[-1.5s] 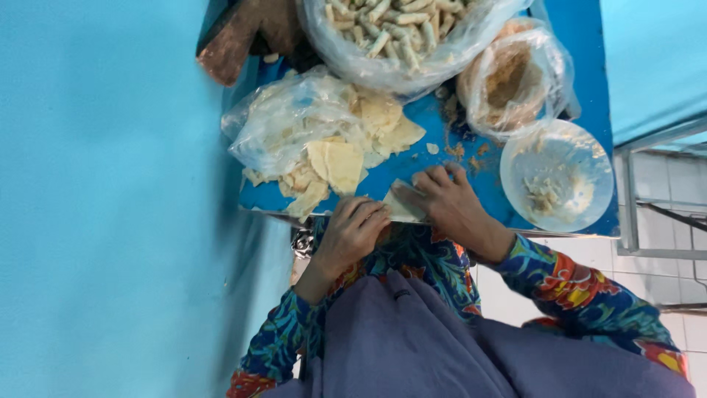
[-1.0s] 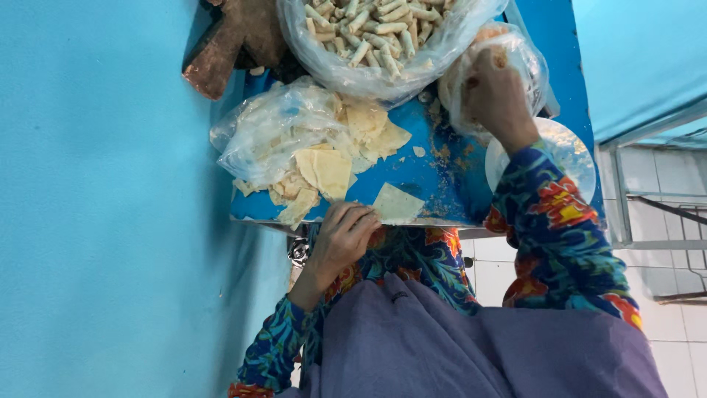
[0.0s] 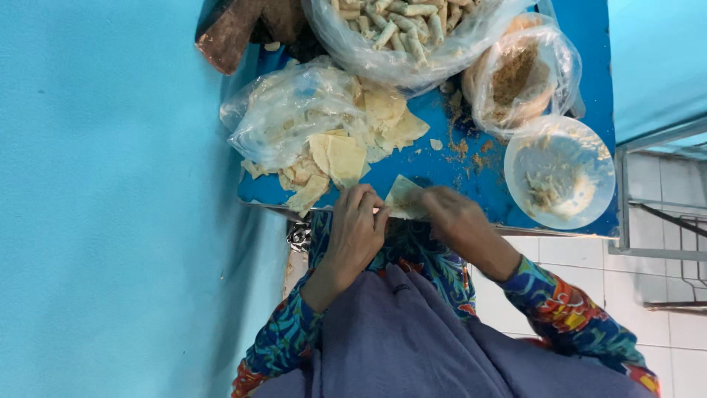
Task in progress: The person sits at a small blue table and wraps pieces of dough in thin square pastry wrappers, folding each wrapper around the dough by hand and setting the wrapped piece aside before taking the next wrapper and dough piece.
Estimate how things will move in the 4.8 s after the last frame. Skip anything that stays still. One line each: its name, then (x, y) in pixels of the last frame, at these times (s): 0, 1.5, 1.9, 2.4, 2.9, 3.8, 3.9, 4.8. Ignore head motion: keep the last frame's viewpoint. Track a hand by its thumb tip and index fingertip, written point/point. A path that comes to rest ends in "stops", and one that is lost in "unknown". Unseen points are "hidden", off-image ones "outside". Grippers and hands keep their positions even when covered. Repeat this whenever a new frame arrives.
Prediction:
thin pale yellow pastry wrapper: (405, 199) (399, 190) (399, 192) (400, 188) (399, 191) (460, 46) hidden hidden
thin pale yellow pastry wrapper: (346, 158) (346, 158) (346, 158) (346, 158) (346, 158) (346, 158) (346, 158) (376, 128)
left hand: (389, 211)/(379, 204) (395, 210)/(402, 195) (395, 200)/(395, 197) (389, 208)/(396, 196) (388, 213)/(393, 197) (323, 182)/(324, 169) (322, 182)/(326, 167) (341, 185)/(340, 176)
right hand: (431, 217)/(418, 195) (409, 200)/(406, 177) (413, 203)/(406, 184) (419, 205)/(410, 186) (422, 207)/(404, 185) (465, 84)/(471, 45) (433, 112)/(420, 60) (402, 118)/(410, 98)

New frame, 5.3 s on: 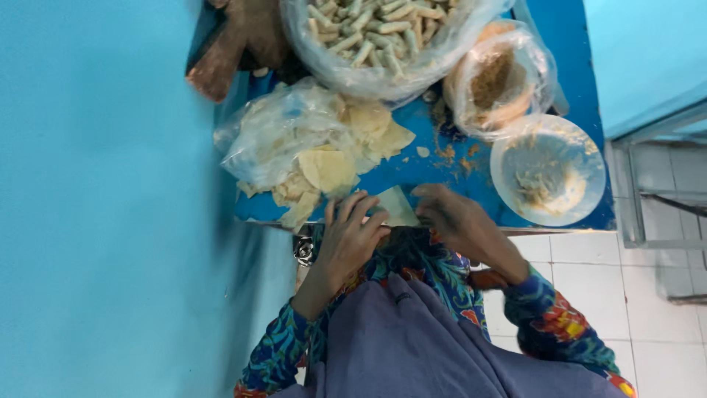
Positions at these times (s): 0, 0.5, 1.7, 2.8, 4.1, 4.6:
thin pale yellow pastry wrapper: (394, 208) (405, 211) stops
right hand: (429, 213)/(421, 190) (550, 243)/(542, 199) (428, 224)/(403, 197) (426, 219)/(398, 198) (460, 119)/(465, 101) (435, 236)/(424, 208)

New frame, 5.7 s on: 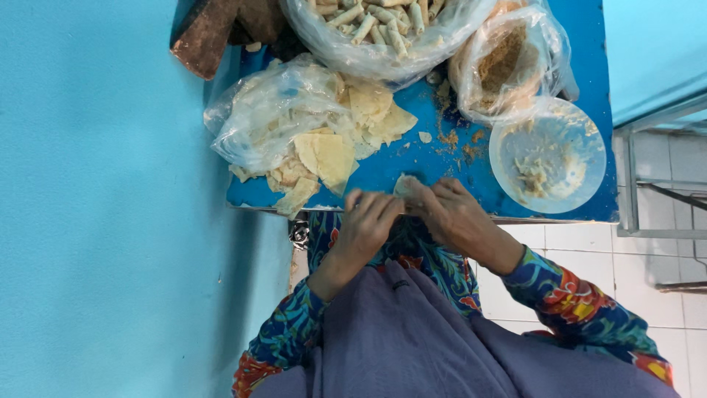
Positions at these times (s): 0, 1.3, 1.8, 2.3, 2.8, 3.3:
thin pale yellow pastry wrapper: (407, 191) (402, 189) (401, 186) (395, 170) hidden hidden
left hand: (396, 210)/(399, 202) (389, 209)/(395, 194) (389, 207)/(392, 187) (372, 184)/(363, 156) (324, 173)/(318, 159) (325, 168)/(321, 155)
right hand: (415, 215)/(407, 180) (423, 204)/(409, 169) (417, 204)/(405, 179) (402, 177)/(397, 138) (376, 141)/(360, 110) (360, 159)/(358, 129)

